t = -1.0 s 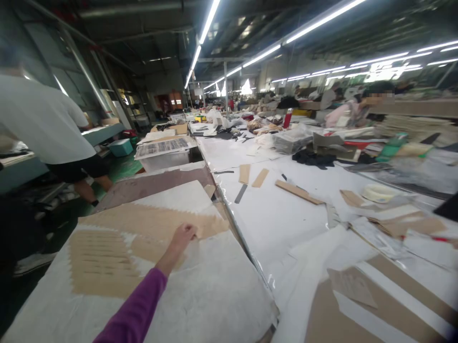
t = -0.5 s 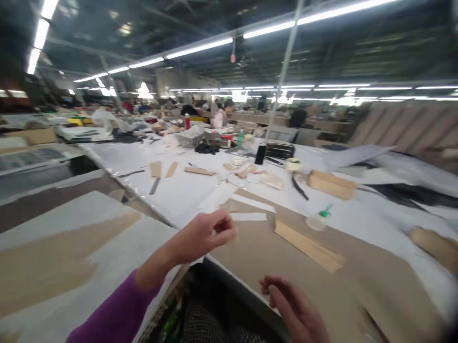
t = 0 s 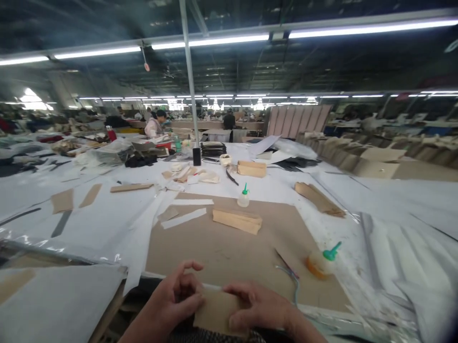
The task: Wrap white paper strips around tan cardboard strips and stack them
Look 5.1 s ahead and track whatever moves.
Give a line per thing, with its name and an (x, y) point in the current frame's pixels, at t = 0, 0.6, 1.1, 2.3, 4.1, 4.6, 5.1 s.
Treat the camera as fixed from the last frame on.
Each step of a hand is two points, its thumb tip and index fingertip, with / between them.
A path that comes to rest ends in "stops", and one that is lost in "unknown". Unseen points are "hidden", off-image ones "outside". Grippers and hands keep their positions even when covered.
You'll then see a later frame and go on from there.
tan strip: (217, 311) (218, 265) (224, 264) (221, 262) stops
white paper strip: hidden hidden hidden (136, 229) hidden (216, 328) (221, 288)
left hand: (203, 296)/(200, 271) (197, 253)/(190, 247) (177, 243)/(173, 245) (127, 242)/(127, 248) unknown
right hand: (232, 331)/(218, 299) (246, 266)/(236, 255) (235, 279)/(222, 270) (171, 258)/(160, 254) (151, 262)/(142, 249) (231, 311)/(234, 305) (256, 283)/(257, 295)

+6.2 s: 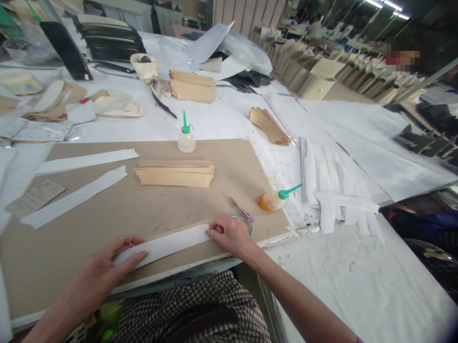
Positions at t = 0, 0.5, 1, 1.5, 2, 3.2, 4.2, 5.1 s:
left hand: (145, 251)/(139, 245) (145, 252)/(140, 245) (122, 252)/(122, 247) (120, 254)/(118, 245) (119, 254)/(117, 247) (120, 253)/(115, 249) (113, 252)/(117, 236) (170, 258)/(180, 242)
right hand: (210, 231)/(212, 234) (210, 231)/(212, 235) (208, 229)/(212, 234) (204, 231)/(211, 233) (205, 230)/(212, 232) (207, 229)/(212, 233) (210, 231)/(199, 232) (210, 233)/(199, 234)

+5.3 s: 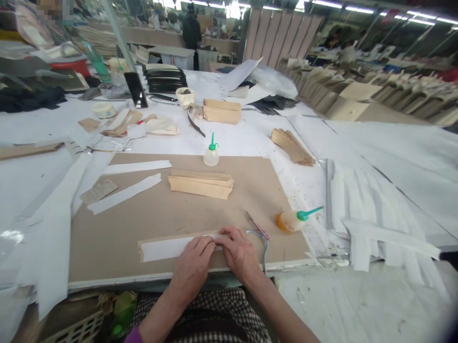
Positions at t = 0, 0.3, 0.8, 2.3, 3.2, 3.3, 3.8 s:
right hand: (224, 242)/(213, 241) (222, 239)/(214, 242) (244, 258)/(231, 254) (234, 257)/(224, 247) (238, 249)/(224, 242) (240, 249)/(225, 238) (237, 246)/(222, 242)

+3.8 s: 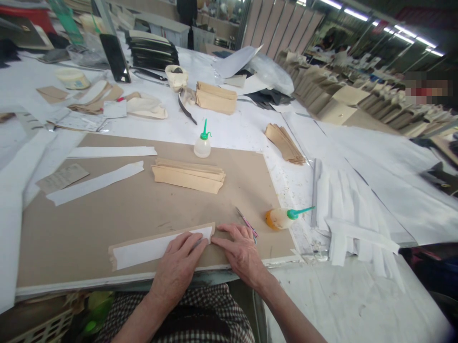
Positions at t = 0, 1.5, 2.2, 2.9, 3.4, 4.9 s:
left hand: (198, 253)/(206, 241) (199, 252)/(204, 244) (198, 252)/(204, 244) (196, 253)/(205, 244) (197, 246)/(206, 241) (198, 241)/(208, 228)
right hand: (225, 243)/(210, 240) (222, 236)/(208, 237) (218, 235)/(204, 237) (218, 238)/(206, 245) (229, 237)/(215, 231) (219, 231)/(209, 225)

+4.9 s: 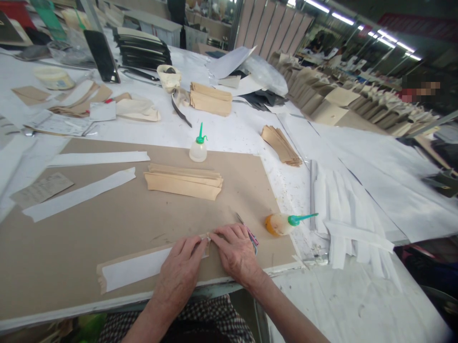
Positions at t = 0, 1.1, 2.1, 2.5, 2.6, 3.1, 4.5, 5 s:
left hand: (196, 253)/(206, 239) (196, 254)/(205, 245) (198, 253)/(205, 244) (198, 252)/(204, 245) (199, 252)/(206, 245) (192, 248)/(196, 245) (88, 274)/(101, 248) (90, 284)/(91, 285)
right hand: (219, 242)/(208, 236) (223, 249)/(208, 242) (220, 248)/(206, 241) (221, 243)/(209, 236) (218, 245)/(206, 236) (205, 246)/(204, 240) (123, 282)/(103, 282) (129, 281)/(101, 287)

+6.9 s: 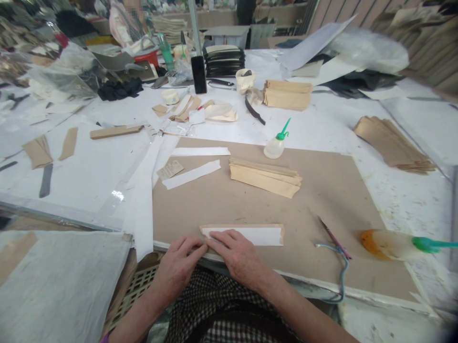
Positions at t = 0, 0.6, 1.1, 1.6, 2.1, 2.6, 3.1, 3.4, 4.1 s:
left hand: (195, 254)/(209, 247) (195, 246)/(206, 236) (196, 243)/(206, 237) (202, 232)/(202, 229) (201, 234)/(203, 229) (200, 234)/(202, 227) (201, 235)/(205, 227) (203, 237)/(208, 229) (200, 240)/(205, 235)

